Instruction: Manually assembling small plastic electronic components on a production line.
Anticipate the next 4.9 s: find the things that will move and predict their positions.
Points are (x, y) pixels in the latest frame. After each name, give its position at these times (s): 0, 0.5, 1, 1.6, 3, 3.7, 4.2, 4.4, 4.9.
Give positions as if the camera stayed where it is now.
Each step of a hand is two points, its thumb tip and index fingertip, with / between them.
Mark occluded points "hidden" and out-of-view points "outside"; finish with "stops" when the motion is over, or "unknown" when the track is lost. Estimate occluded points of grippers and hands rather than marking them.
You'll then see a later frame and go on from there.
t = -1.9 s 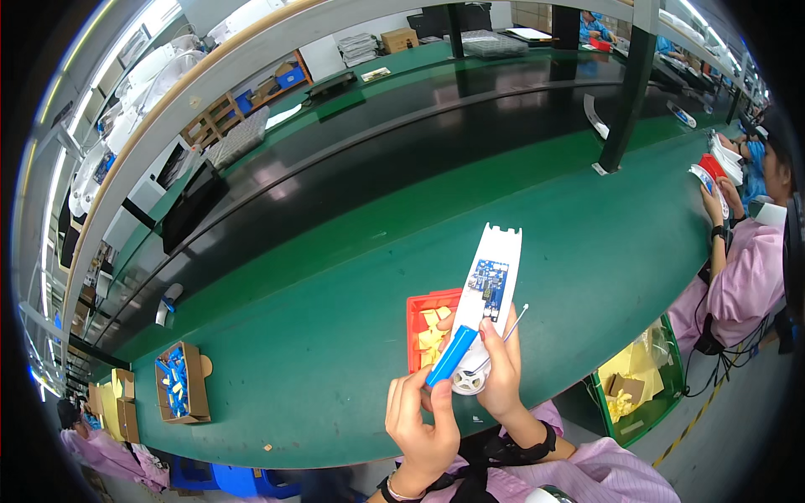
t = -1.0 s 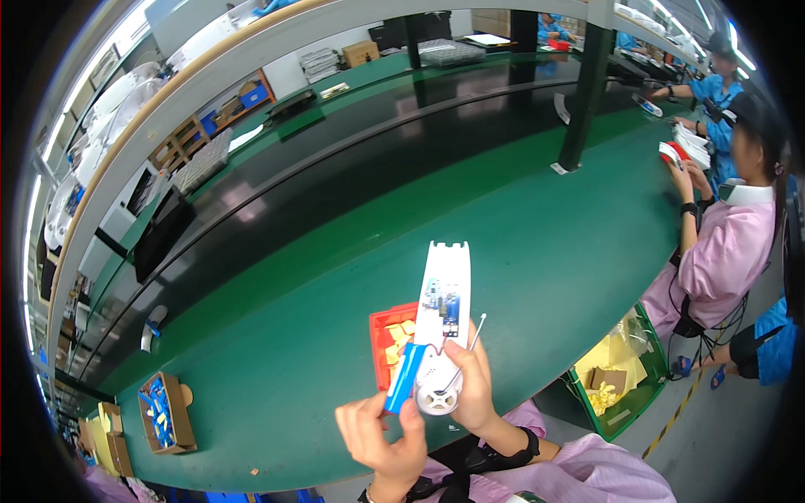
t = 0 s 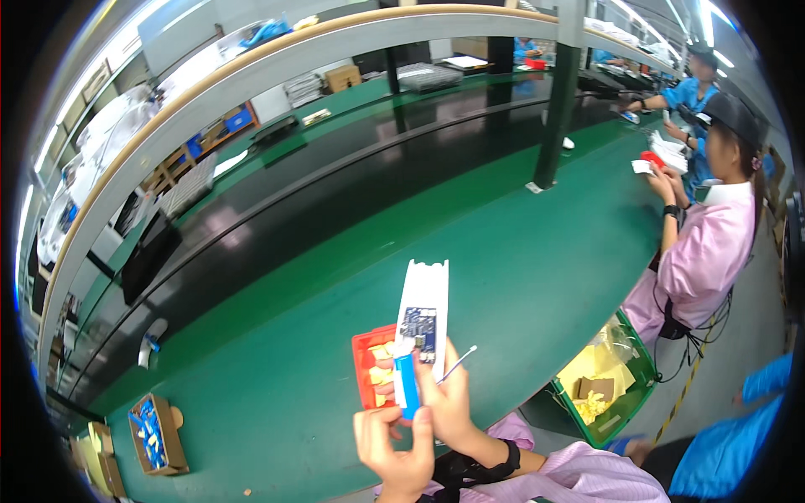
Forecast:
white curved plastic housing with circuit board: (421, 332) (415, 337) (417, 343) (393, 353) (391, 337) (392, 339) (376, 366) (372, 377) (369, 377)
blue cylindrical battery: (407, 384) (400, 377) (409, 369) (388, 380) (376, 366) (382, 368) (357, 395) (353, 404) (350, 404)
left hand: (420, 410)/(402, 414) (401, 402)/(395, 407) (414, 393)/(403, 402) (388, 377)/(385, 352) (373, 391)/(367, 371) (391, 388)/(394, 391) (366, 425)/(370, 421) stops
right hand: (417, 355)/(411, 340) (415, 367)/(413, 340) (424, 373)/(413, 339) (391, 400)/(395, 335) (383, 415)/(389, 335) (389, 373)/(377, 342) (395, 393)/(363, 364) (388, 400)/(353, 374) (381, 406)/(353, 375)

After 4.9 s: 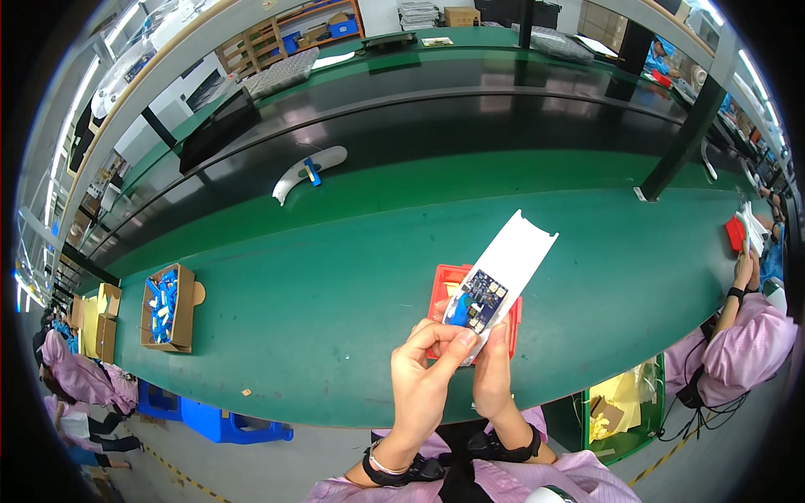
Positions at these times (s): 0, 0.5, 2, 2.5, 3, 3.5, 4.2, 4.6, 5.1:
white curved plastic housing with circuit board: (491, 292) (494, 291) (483, 290) (482, 290) (480, 291) (475, 294) (455, 299) (445, 304) (429, 305)
blue cylindrical battery: (459, 313) (464, 310) (457, 315) (455, 317) (453, 318) (451, 315) (443, 318) (443, 340) (431, 333)
left hand: (466, 338)/(467, 339) (472, 336)/(468, 338) (462, 339)/(460, 330) (464, 341)/(461, 338) (460, 340)/(453, 337) (454, 340)/(449, 334) (443, 341)/(450, 332) (450, 344)/(451, 331) (429, 348)/(442, 336)
right hand: (495, 324)/(470, 286) (500, 324)/(474, 289) (500, 313)/(462, 285) (499, 319)/(449, 299) (491, 327)/(460, 294) (469, 337)/(460, 298) (451, 354)/(452, 296) (441, 370)/(445, 305) (436, 364)/(434, 317)

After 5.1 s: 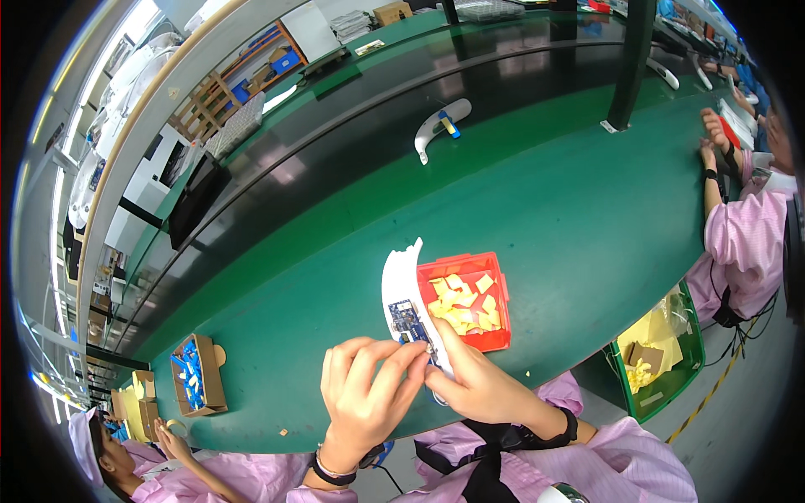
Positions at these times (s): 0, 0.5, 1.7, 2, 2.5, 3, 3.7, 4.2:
white curved plastic housing with circuit board: (407, 317) (402, 311) (414, 288) (438, 271) (448, 275) (453, 274) (471, 272) (468, 274)
blue cylindrical battery: (414, 346) (421, 350) (432, 311) (434, 303) (439, 309) (442, 310) (458, 306) (455, 312)
left hand: (414, 361)/(419, 350) (411, 353)/(412, 352) (422, 340)/(423, 330) (454, 354)/(435, 339) (450, 350)/(444, 339) (454, 350)/(449, 341) (470, 351)/(468, 337) (468, 355)/(465, 346)
right hand: (428, 375)/(419, 326) (426, 392)/(421, 308) (428, 350)/(422, 294) (443, 322)/(439, 275) (453, 315)/(453, 265) (457, 315)/(454, 268) (462, 311)/(457, 269) (461, 310)/(459, 268)

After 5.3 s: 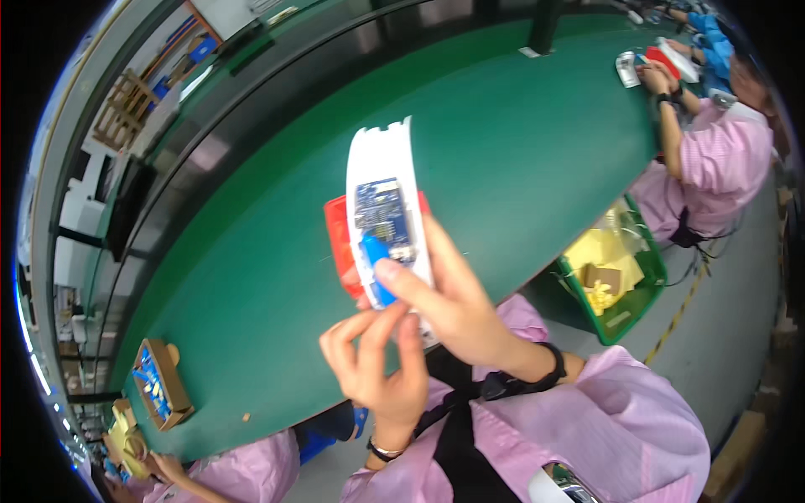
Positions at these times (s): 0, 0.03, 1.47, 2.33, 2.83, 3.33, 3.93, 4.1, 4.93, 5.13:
white curved plastic housing with circuit board: (385, 220) (388, 221) (280, 80) (257, 177) (270, 186) (255, 174) (280, 79) (267, 98) (320, 119) (320, 119)
blue cylindrical battery: (379, 267) (380, 266) (262, 237) (246, 267) (246, 265) (236, 257) (246, 174) (245, 155) hidden hidden
left hand: (407, 316)/(397, 307) (408, 318)/(399, 309) (263, 262)/(276, 244) (247, 292)/(258, 282) (255, 285)/(261, 276) (250, 279)/(254, 269) (240, 187)/(247, 190) (248, 156)/(259, 164) (269, 204)/(261, 194) (289, 331)/(301, 316)

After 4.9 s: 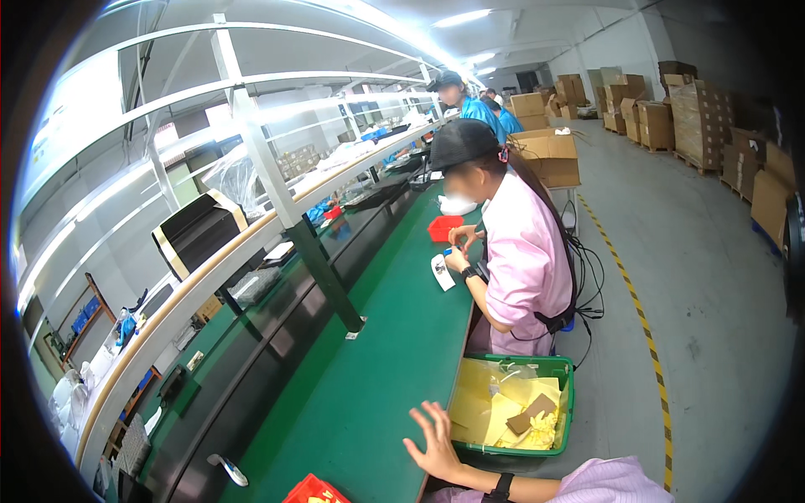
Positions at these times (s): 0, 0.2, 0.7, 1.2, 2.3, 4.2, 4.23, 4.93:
right hand: (407, 444)/(419, 416) (421, 438)/(438, 420) (420, 430)/(398, 436) (413, 427)/(391, 434) (504, 494)/(510, 496) outside outside outside

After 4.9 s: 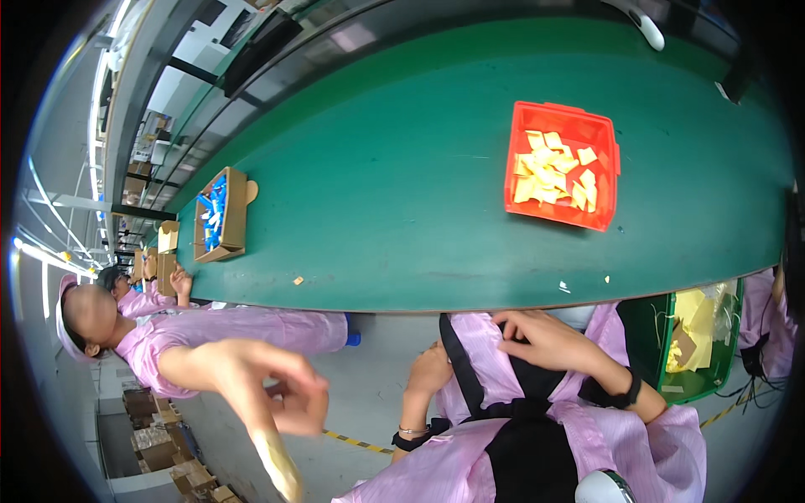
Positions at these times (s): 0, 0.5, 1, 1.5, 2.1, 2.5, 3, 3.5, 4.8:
red plastic tray of yellow pads: (561, 167) (561, 167) (561, 167) (561, 167) (561, 167) (561, 167) (558, 182) (525, 172) (498, 168)
left hand: (448, 359)/(444, 345) (440, 360)/(436, 351) (437, 361)/(435, 356) (438, 362)/(436, 360) (426, 367)/(422, 354) (452, 383)/(456, 370) (528, 131)/(530, 139) (496, 112)/(505, 128) (411, 103)/(420, 114)
right hand: (502, 346)/(499, 320) outside (623, 358)/(629, 345) (592, 314)/(596, 302) (639, 386)/(656, 375) (677, 303)/(674, 296) (563, 135)/(565, 125) (632, 59)/(618, 60) (588, 75)/(575, 80)

